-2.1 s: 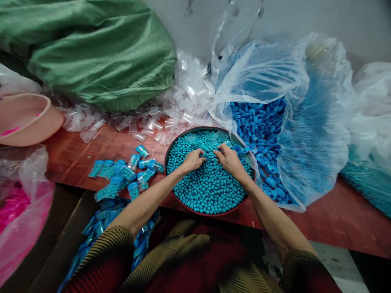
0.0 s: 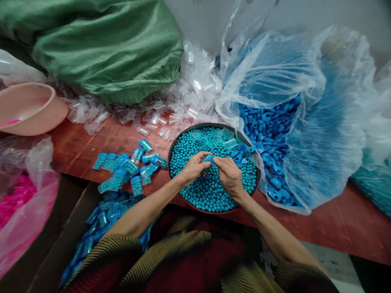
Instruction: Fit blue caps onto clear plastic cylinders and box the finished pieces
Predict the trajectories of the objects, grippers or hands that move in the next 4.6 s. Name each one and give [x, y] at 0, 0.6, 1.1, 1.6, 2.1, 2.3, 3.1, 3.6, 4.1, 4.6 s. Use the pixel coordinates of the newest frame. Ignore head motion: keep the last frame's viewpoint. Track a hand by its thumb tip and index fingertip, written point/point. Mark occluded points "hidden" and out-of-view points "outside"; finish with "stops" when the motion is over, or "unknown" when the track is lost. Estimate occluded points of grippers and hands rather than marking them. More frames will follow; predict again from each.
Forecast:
clear cylinder of teal beads: [206, 161] [208, 165] [206, 168] [206, 165] [204, 168] [204, 170] hidden hidden hidden hidden
blue plastic cap: [210, 159] [212, 162] [210, 166] [212, 163] [207, 166] [206, 167] hidden hidden hidden hidden
blue plastic cap: hidden hidden hidden hidden hidden hidden hidden [229, 154] [222, 162] [224, 163]
left hand: [213, 163]/[213, 155] [212, 168]/[214, 155] [214, 169]/[214, 161] [210, 169]/[211, 158] [212, 170]/[211, 161] [212, 171]/[211, 165] [170, 155]/[170, 150] [209, 153]/[208, 146] [207, 156]/[208, 151] [210, 162]/[209, 159]
right hand: [217, 164]/[209, 160] [216, 165]/[214, 166] [215, 169]/[212, 169] [213, 166]/[211, 156] [198, 184]/[205, 160] [198, 183]/[205, 162] [235, 150]/[242, 148] [232, 157]/[233, 156] [229, 161]/[225, 152] [232, 171]/[224, 170]

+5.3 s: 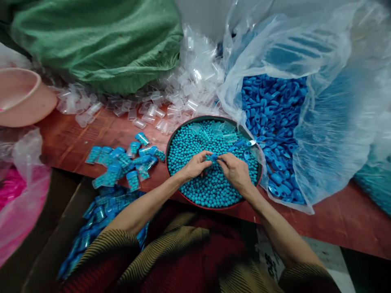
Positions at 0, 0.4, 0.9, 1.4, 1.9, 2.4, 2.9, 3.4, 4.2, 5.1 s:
clear cylinder of teal beads: [208, 159] [211, 160] [209, 162] [211, 162] [210, 165] [210, 167] [209, 164] [210, 168] [208, 171] [203, 167]
blue plastic cap: [214, 158] [217, 159] [216, 163] [216, 162] [215, 163] [216, 169] [214, 163] [215, 166] [211, 171] [206, 166]
left hand: [215, 164]/[214, 157] [213, 165]/[216, 157] [210, 165]/[213, 157] [215, 169]/[215, 153] [216, 171]/[217, 158] [214, 172]/[215, 163] [214, 171]/[214, 154] [215, 173]/[216, 161] [212, 175]/[214, 166] [207, 171]/[209, 164]
right hand: [219, 160]/[216, 159] [220, 162]/[217, 155] [222, 167]/[217, 163] [219, 164]/[214, 162] [220, 168]/[214, 167] [220, 175]/[215, 166] [203, 185]/[211, 156] [201, 184]/[213, 159] [214, 173]/[211, 170] [196, 182]/[203, 163]

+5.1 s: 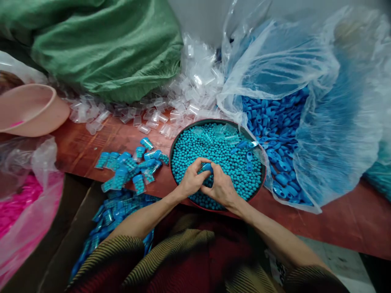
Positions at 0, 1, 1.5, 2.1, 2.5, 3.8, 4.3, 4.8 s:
clear cylinder of teal beads: [206, 168] [131, 141] stops
blue plastic cap: [209, 168] [126, 139] stops
clear cylinder of teal beads: hidden [211, 154] [209, 159] [204, 164] [205, 164] [211, 162] [213, 163] [212, 166]
left hand: [210, 173]/[211, 165] [213, 156]/[216, 151] [215, 160]/[215, 159] [211, 165]/[210, 163] [211, 165]/[210, 162] [215, 167]/[215, 159] [217, 168]/[219, 156] [216, 168]/[220, 161]
right hand: [199, 183]/[206, 164] [218, 155]/[213, 149] [239, 160]/[238, 154] [233, 170]/[222, 167] [237, 156]/[240, 156] [220, 165]/[214, 157] [223, 164]/[214, 162] [219, 168]/[215, 169]

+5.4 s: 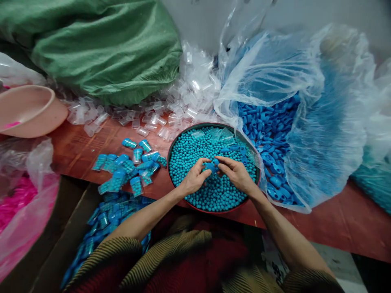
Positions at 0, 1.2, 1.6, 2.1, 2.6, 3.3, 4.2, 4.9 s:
clear cylinder of teal beads: [208, 167] [157, 156] [153, 154] [149, 152] hidden hidden hidden hidden
blue plastic cap: [214, 164] [162, 154] [153, 155] [142, 155] hidden hidden hidden hidden
bunch of blue-capped cylinders: [128, 170] [128, 170] [128, 170] [125, 181] [116, 206] stops
bunch of clear plastic cylinders: hidden [198, 134] [198, 134] [198, 134] [194, 134] [204, 148] [201, 162] [208, 159]
left hand: [212, 171]/[212, 162] [162, 159]/[162, 153] [162, 163]/[164, 154] [144, 167]/[142, 162] [152, 159]/[151, 153] [201, 160]/[203, 155] [201, 171]/[203, 156] [202, 168]/[207, 151]
right hand: [217, 165]/[211, 160] [216, 173]/[218, 155] [221, 152]/[217, 146] [206, 147]/[203, 136] [192, 140]/[192, 133] [200, 167]/[201, 170] [207, 164]/[200, 165] [215, 151]/[206, 150]

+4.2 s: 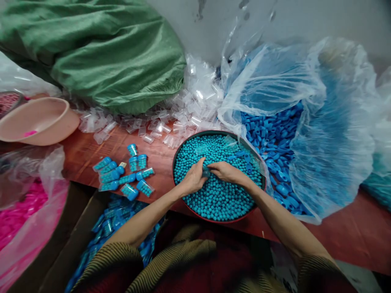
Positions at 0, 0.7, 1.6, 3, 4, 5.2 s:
bunch of clear plastic cylinders: [206, 169] [213, 166] [212, 166] [216, 167] [198, 165] [205, 160]
left hand: [206, 178]/[208, 163] [207, 175]/[211, 158] [211, 175]/[212, 159] [213, 177]/[215, 160] [194, 173]/[195, 159] [206, 170]/[206, 156]
right hand: [212, 171]/[205, 172] [220, 158]/[211, 156] [219, 163]/[213, 164] [219, 161]/[213, 161] [214, 159]/[209, 155] [219, 144]/[212, 150]

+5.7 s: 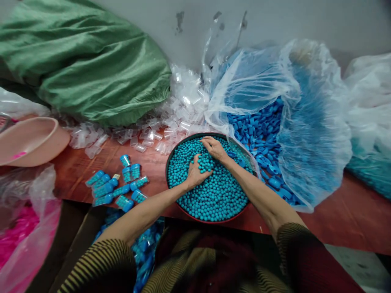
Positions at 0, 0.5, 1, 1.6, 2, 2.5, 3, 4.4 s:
clear cylinder of teal beads: hidden hidden hidden [200, 171] [196, 170] [204, 179] [204, 181] [206, 184]
right hand: [203, 142]/[199, 145] [206, 140]/[201, 148] [191, 164]/[193, 158] [222, 166]/[222, 162] [225, 171]/[225, 172] [213, 181]/[208, 175] [212, 181]/[209, 181] [215, 184]/[213, 184]

